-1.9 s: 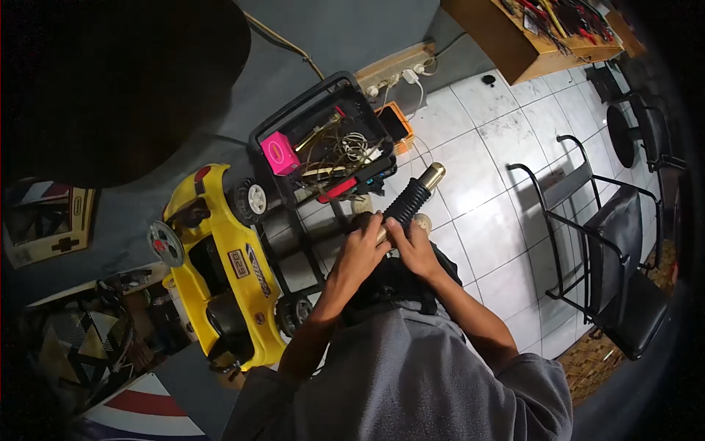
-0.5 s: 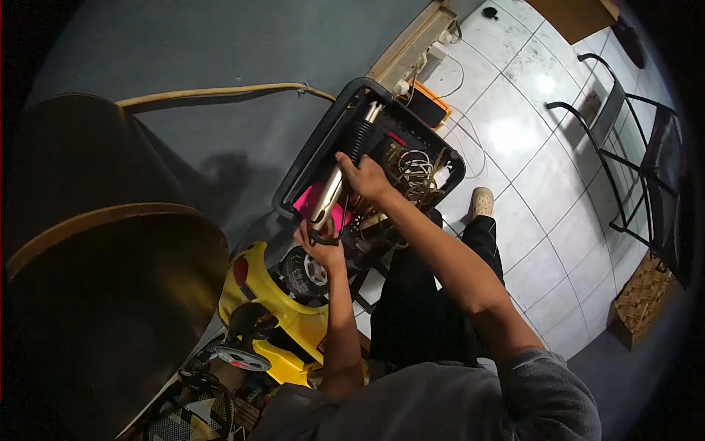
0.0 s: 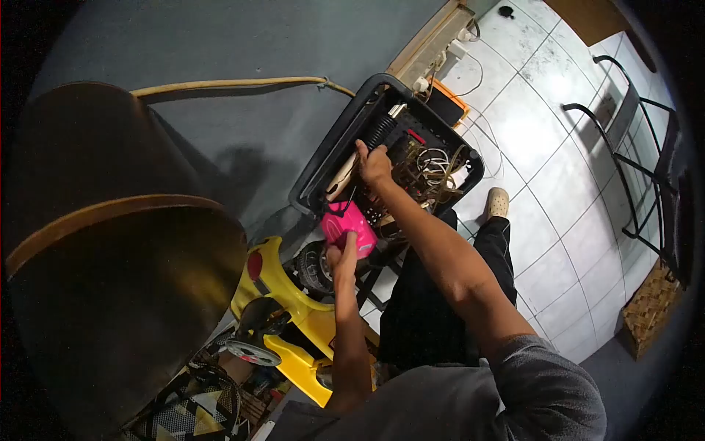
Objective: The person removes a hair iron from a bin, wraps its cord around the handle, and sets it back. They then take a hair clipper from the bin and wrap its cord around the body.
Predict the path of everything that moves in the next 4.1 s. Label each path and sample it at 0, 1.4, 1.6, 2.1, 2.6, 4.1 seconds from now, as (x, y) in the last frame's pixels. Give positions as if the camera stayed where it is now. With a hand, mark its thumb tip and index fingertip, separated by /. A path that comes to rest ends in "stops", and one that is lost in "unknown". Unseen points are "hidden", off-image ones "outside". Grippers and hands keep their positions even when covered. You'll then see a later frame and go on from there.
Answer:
pink box: (348, 229) (352, 178) (367, 185) (460, 148) (478, 140) (426, 135)
left hand: (354, 230)/(344, 232) (357, 193)/(339, 187) (378, 202)/(342, 182) (437, 160)/(429, 140) (454, 177)/(441, 146) (373, 162)/(374, 143)
right hand: (355, 141)/(376, 150) (398, 180)/(390, 165) (418, 177)/(416, 137) (467, 154)/(478, 123) (485, 144)/(493, 120) (444, 168)/(460, 140)

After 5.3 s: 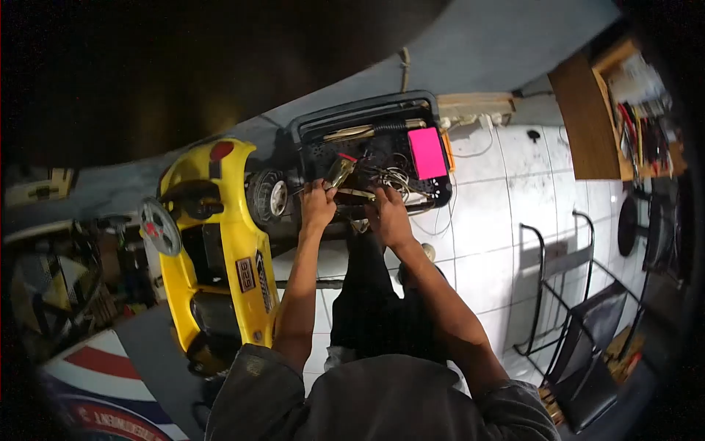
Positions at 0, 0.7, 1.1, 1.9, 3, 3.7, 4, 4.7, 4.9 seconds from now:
black and cream corded hair clipper: (357, 196) (351, 196) (359, 191) (343, 261) (467, 397) (424, 423) outside outside outside
gold trimmer with red tip: (338, 175) (319, 170) (319, 170) (325, 182) stops
left hand: (333, 188)/(322, 180) (328, 178)/(322, 186) (331, 183)/(325, 187) (366, 230)/(380, 205) (420, 376)/(427, 376) (401, 401)/(407, 392) outside outside outside
right hand: (369, 208)/(374, 190) (366, 198)/(366, 192) (380, 194)/(370, 179) (373, 280)/(366, 247) (461, 415)/(460, 389) outside/(416, 438) outside outside/(459, 438) outside/(466, 433)

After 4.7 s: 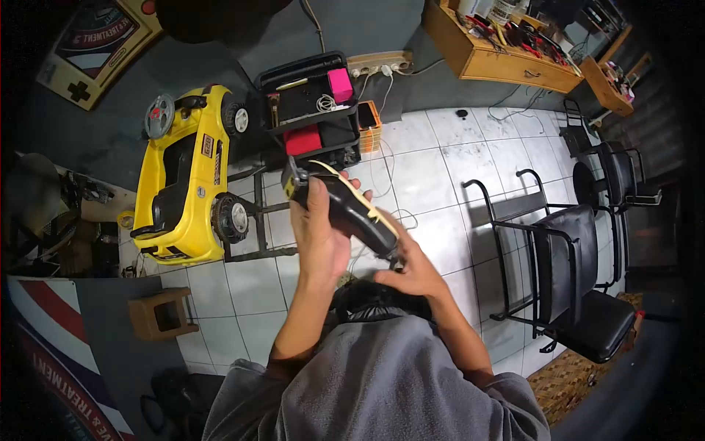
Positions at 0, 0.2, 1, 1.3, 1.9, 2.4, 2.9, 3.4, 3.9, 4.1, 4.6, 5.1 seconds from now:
black and cream corded hair clipper: (346, 207) (371, 217) (384, 247) (398, 243) (390, 254) (391, 254) (407, 256) (402, 251) (399, 247) (405, 250) (396, 253) (411, 258)
left hand: (313, 183)/(326, 171) (326, 215)/(352, 194) (392, 278)/(391, 246) (408, 276)/(385, 233) (393, 284)/(398, 246) (367, 260)/(399, 252) (398, 263)/(415, 249) (402, 252)/(403, 237) (395, 248)/(406, 239) (394, 251)/(412, 245) (376, 249)/(409, 252) (409, 276)/(423, 254)
right hand: (378, 265)/(384, 213) (398, 237)/(396, 215) (419, 246)/(418, 241) (396, 260)/(397, 255) (436, 258)/(434, 230) (439, 254)/(430, 253) (446, 255)/(441, 264) (438, 256)/(441, 246) (440, 247)/(438, 252) (449, 236)/(445, 258) (432, 251)/(423, 250) (437, 253)/(434, 252)

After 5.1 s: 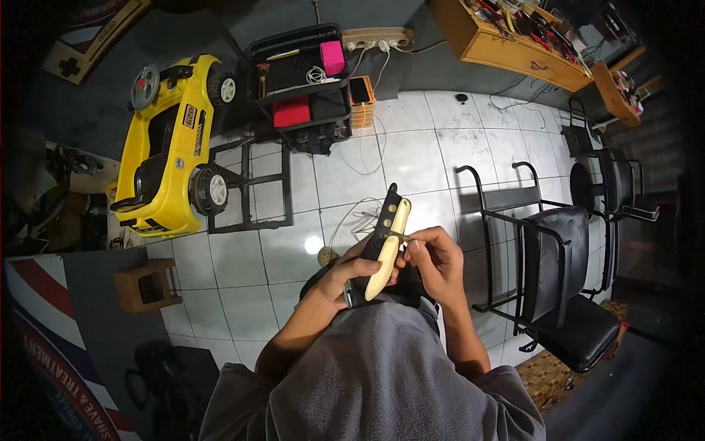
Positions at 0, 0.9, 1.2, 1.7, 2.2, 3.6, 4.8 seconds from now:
black and cream corded hair clipper: (382, 246) (384, 248) (388, 253) (392, 252) (374, 261) (362, 250) (381, 286)
left hand: (377, 266)/(396, 242) (364, 236)/(398, 240) (370, 256)/(402, 248) (371, 249)/(399, 243) (355, 253)/(395, 247) (359, 242)/(383, 229) (405, 284)/(410, 275)
right hand: (411, 243)/(408, 241) (414, 242)/(414, 241) (415, 249)/(418, 252) (425, 255)/(424, 259) (421, 244)/(417, 246) (443, 249)/(443, 259) (419, 251)/(423, 239)

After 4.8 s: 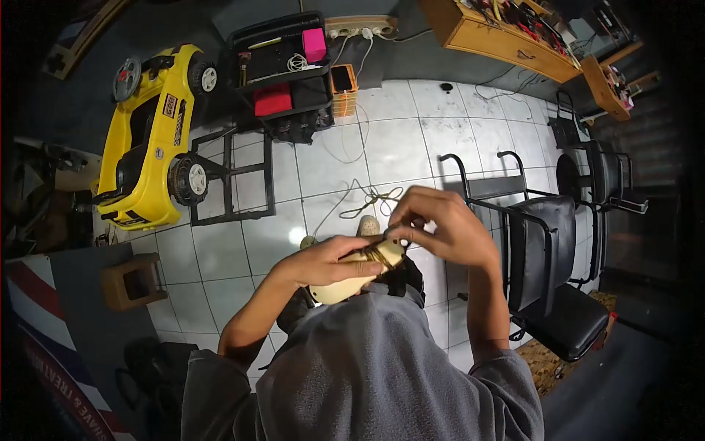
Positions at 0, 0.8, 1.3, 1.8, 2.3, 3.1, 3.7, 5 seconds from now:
black and cream corded hair clipper: (357, 271) (355, 249) (335, 248) (359, 291) (349, 262) (351, 224) (336, 235) (343, 274)
left hand: (381, 268)/(388, 260) (378, 241)/(376, 215) (342, 223)/(358, 232) (381, 284)/(387, 287) (373, 246)/(376, 246) (366, 233)/(352, 189) (355, 223)/(352, 215) (370, 272)/(364, 258)
right hand: (395, 232)/(399, 221) (404, 245)/(422, 257) (415, 246)/(409, 261) (372, 217)/(372, 218) (399, 254)/(400, 241) (388, 265)/(397, 278) (406, 243)/(398, 255) (370, 249)/(370, 238)

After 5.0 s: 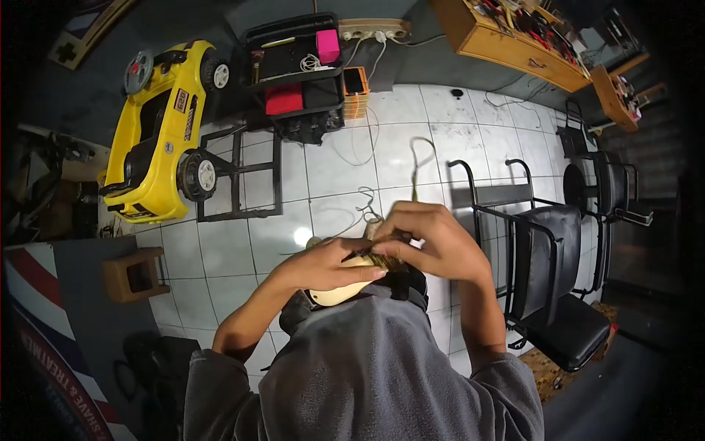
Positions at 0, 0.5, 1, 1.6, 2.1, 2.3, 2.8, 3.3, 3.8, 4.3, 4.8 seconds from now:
black and cream corded hair clipper: (352, 276) (343, 245) (351, 214) (382, 255) (374, 185) (370, 179) (343, 148) (318, 203) (265, 144) (272, 147) (316, 135)
left hand: (380, 275)/(374, 261) (360, 241)/(365, 234) (358, 223)/(376, 206) (412, 248)/(398, 255) (393, 168)/(379, 172) (383, 154)/(377, 162) (343, 122)/(361, 140) (338, 196)/(346, 198) (277, 139)/(272, 141) (268, 149)/(294, 146) (316, 117)/(330, 136)
right hand: (382, 251)/(383, 240) (400, 250)/(400, 258) (427, 226)/(418, 238) (401, 196)/(403, 197) (440, 189)/(435, 195) (437, 184)/(433, 194) (405, 172)/(406, 192) (332, 129)/(339, 132) (297, 159)/(304, 171) (319, 137)/(320, 159) (368, 148)/(363, 166)

